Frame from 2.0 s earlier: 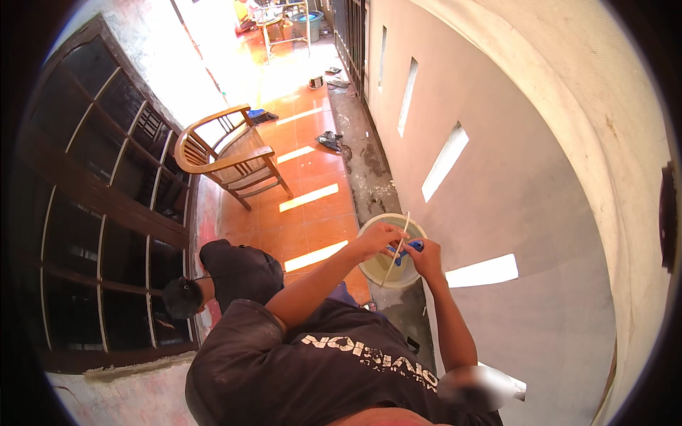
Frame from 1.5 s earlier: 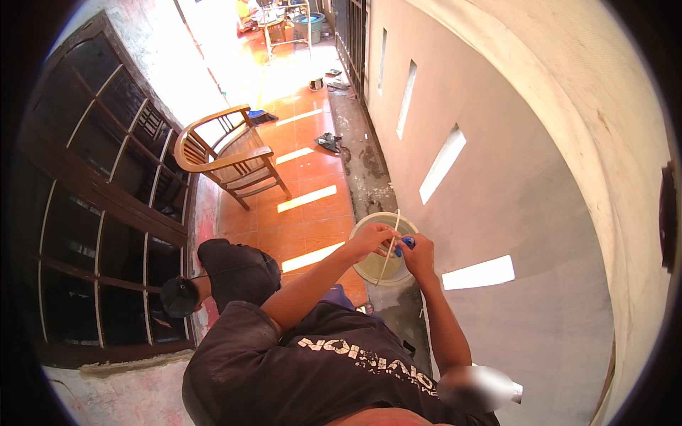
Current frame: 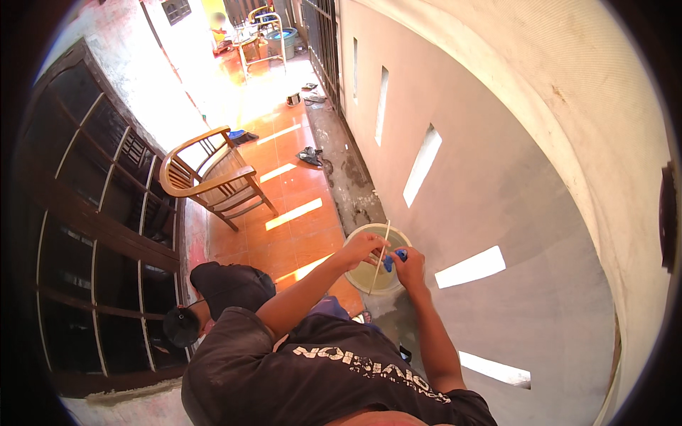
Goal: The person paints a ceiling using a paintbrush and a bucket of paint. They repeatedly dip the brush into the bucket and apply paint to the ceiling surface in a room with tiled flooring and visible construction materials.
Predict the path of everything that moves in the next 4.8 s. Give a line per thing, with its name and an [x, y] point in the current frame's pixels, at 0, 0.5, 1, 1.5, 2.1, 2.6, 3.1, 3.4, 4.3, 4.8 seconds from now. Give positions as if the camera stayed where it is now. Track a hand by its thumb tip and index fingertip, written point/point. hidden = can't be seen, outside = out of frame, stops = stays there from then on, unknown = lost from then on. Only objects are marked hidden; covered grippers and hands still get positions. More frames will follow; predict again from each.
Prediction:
pale plastic bucket: [376, 260] [379, 259] [373, 249] [372, 249] [397, 257] [401, 245] [389, 231] [386, 223] stops
blue-handled paintbrush: [389, 262] [387, 259] [379, 257] [384, 261] [415, 312] [493, 294] [512, 288] [512, 289] [578, 260] [546, 254]
left hand: [386, 241]/[388, 247] [386, 238]/[391, 246] [384, 232]/[387, 241] [380, 234]/[381, 246] [404, 236]/[404, 250] [401, 226]/[402, 237] [398, 214]/[396, 224] [397, 209]/[396, 219] stops
right hand: [393, 254]/[397, 253] [389, 256]/[394, 253] [386, 251]/[392, 249] [396, 265]/[401, 268] [399, 333]/[404, 326] [479, 304]/[482, 302] [492, 296]/[497, 296] [501, 300]/[505, 299] [558, 281]/[560, 279] [535, 272]/[540, 269]

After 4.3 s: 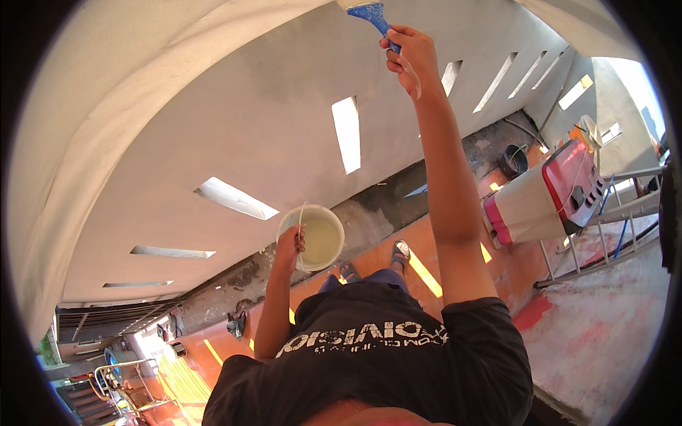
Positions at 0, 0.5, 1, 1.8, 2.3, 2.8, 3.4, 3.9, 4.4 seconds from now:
pale plastic bucket: [311, 237] [311, 232] [305, 238] [299, 235] [297, 235] [295, 239] [306, 239] [329, 229] [341, 225]
blue-handled paintbrush: [370, 14] [356, 49] [352, 15] [332, 100] [322, 12] [295, 61] [355, 123] [383, 86] [405, 36]
left hand: [295, 226]/[305, 227] [294, 222]/[303, 223] [291, 224]/[300, 226] [286, 222]/[295, 223] [283, 222]/[292, 223] [284, 226]/[293, 227] [297, 228]/[303, 230] [315, 221]/[321, 222] [324, 219]/[332, 219]
right hand: [390, 36]/[385, 34] [377, 62]/[370, 56] [370, 38]/[364, 30] [348, 109]/[345, 104] [332, 18]/[329, 17] [316, 75]/[311, 68] [366, 138]/[365, 133] [390, 102]/[390, 98] [420, 64]/[416, 56]

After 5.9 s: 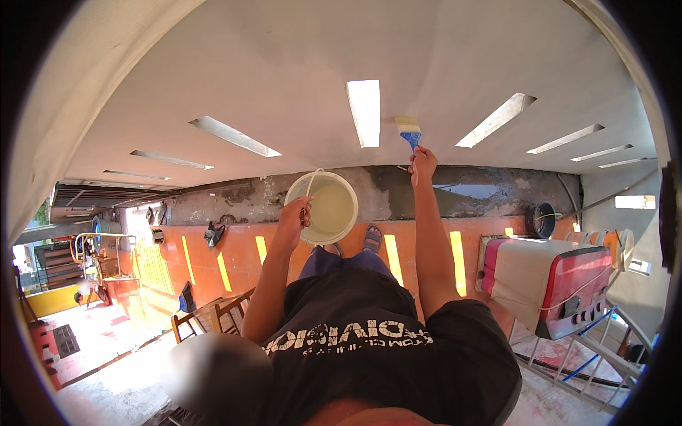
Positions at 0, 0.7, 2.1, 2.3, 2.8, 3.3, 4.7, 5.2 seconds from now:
pale plastic bucket: [322, 208] [335, 206] [309, 212] [300, 215] [277, 220] [275, 223] [285, 221] [302, 217]
blue-handled paintbrush: [410, 137] [418, 113] outside [372, 67] outside [371, 97] [430, 114] [469, 38]
left hand: [305, 199]/[313, 199] [319, 195]/[326, 197] [304, 200]/[312, 203] [296, 204]/[304, 206] [278, 207]/[283, 211] [270, 211]/[276, 214] [280, 207]/[287, 211] [294, 208]/[301, 209]
right hand: [415, 146]/[415, 145] [420, 132]/[421, 128] [407, 33]/[409, 22] [375, 92]/[378, 87] [384, 16]/[386, 8] [381, 111]/[380, 105] [434, 130]/[435, 124] [471, 75]/[472, 65]

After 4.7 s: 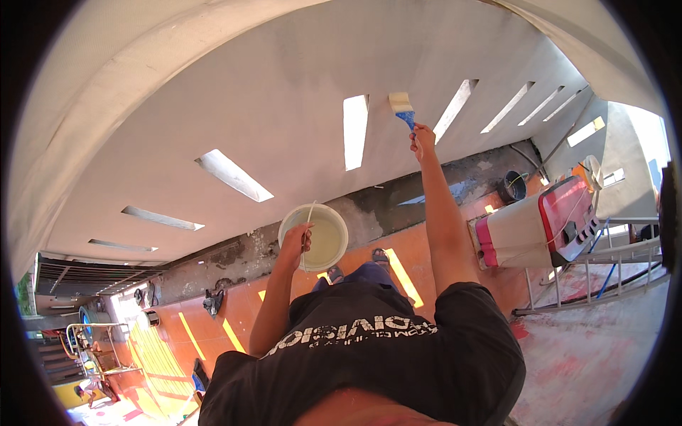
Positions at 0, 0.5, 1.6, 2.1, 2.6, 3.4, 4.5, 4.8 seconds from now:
pale plastic bucket: [313, 237] [332, 225] [370, 204] [374, 209] [366, 219] [365, 224] [364, 202] [363, 194]
blue-handled paintbrush: [406, 116] [431, 47] [402, 178] [374, 202] [370, 213] [377, 213] [389, 209] [419, 167]
left hand: [306, 225]/[313, 227] [323, 218]/[329, 219] [356, 187]/[361, 187] [359, 187]/[366, 187] [351, 197]/[360, 195] [353, 208]/[359, 206] [352, 187]/[358, 190] [347, 180]/[352, 183]
right hand: [413, 127]/[412, 124] [438, 71]/[436, 65] [423, 162]/[420, 155] [366, 201]/[371, 194] [360, 211]/[367, 206] [386, 200]/[385, 196] [407, 211]/[407, 210] [440, 181]/[435, 181]

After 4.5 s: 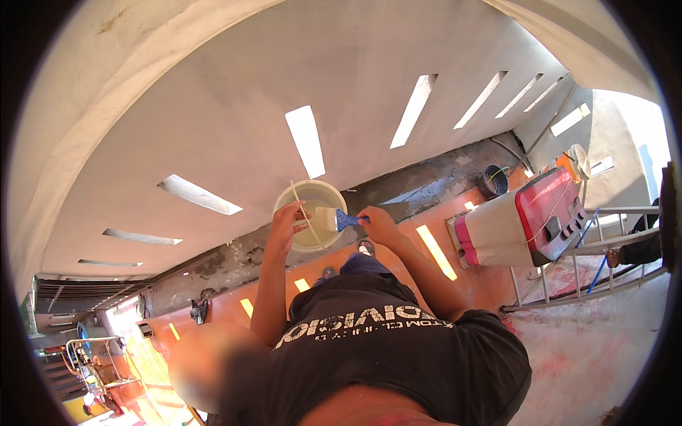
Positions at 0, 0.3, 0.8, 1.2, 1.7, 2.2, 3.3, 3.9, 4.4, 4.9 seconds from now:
pale plastic bucket: [310, 216] [309, 208] [305, 206] [307, 216] [303, 217] [293, 225] [291, 230] [287, 239] [287, 240] [291, 245]
blue-handled paintbrush: [341, 220] [369, 175] [372, 83] [375, 85] [369, 108] [364, 33] [349, 26] [320, 44] [381, 1] [367, 145]
left hand: [296, 203]/[304, 205] [291, 196]/[300, 197] [292, 203]/[294, 206] [294, 207]/[297, 209] [291, 210]/[294, 212] [284, 215]/[286, 218] [282, 220]/[284, 224] [278, 229]/[280, 232] [280, 231]/[282, 234] [282, 238]/[284, 240]
right hand: [360, 221]/[361, 220] [392, 188]/[387, 189] [379, 106]/[376, 104] [385, 98]/[380, 102] [374, 122]/[370, 126] [376, 54]/[370, 58] [358, 50]/[351, 49] [325, 65]/[320, 65] [390, 29]/[383, 23] [370, 148]/[368, 149]

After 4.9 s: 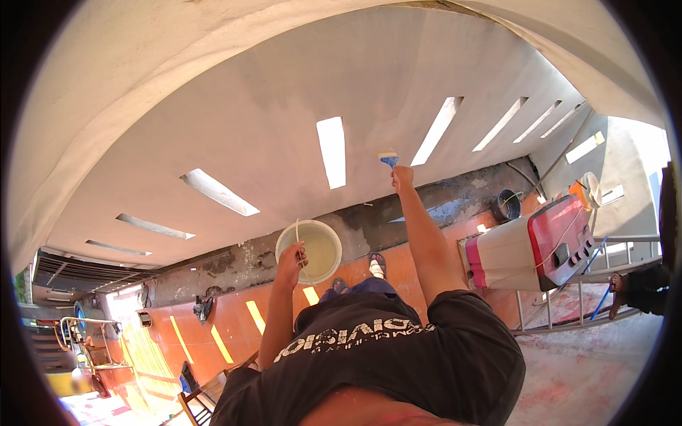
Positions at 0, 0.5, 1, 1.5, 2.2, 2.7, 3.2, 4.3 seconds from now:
pale plastic bucket: [309, 251] [311, 249] [318, 245] [336, 228] [346, 219] [345, 217] [356, 226] [402, 219]
blue-handled paintbrush: [390, 161] [390, 113] [390, 145] [410, 115] [434, 47] [412, 160] [450, 215] [493, 189]
left hand: [301, 243]/[303, 246] [299, 247]/[301, 250] [306, 242]/[308, 245] [323, 224]/[325, 228] [336, 212]/[338, 215] [333, 209]/[335, 213] [351, 211]/[350, 214] [402, 203]/[401, 207]
right hand: [393, 164]/[391, 165] [393, 132]/[390, 126] [395, 154]/[392, 153] [413, 132]/[411, 127] [443, 73]/[437, 66] [417, 172]/[414, 171] [451, 236]/[450, 235] [499, 210]/[495, 208]

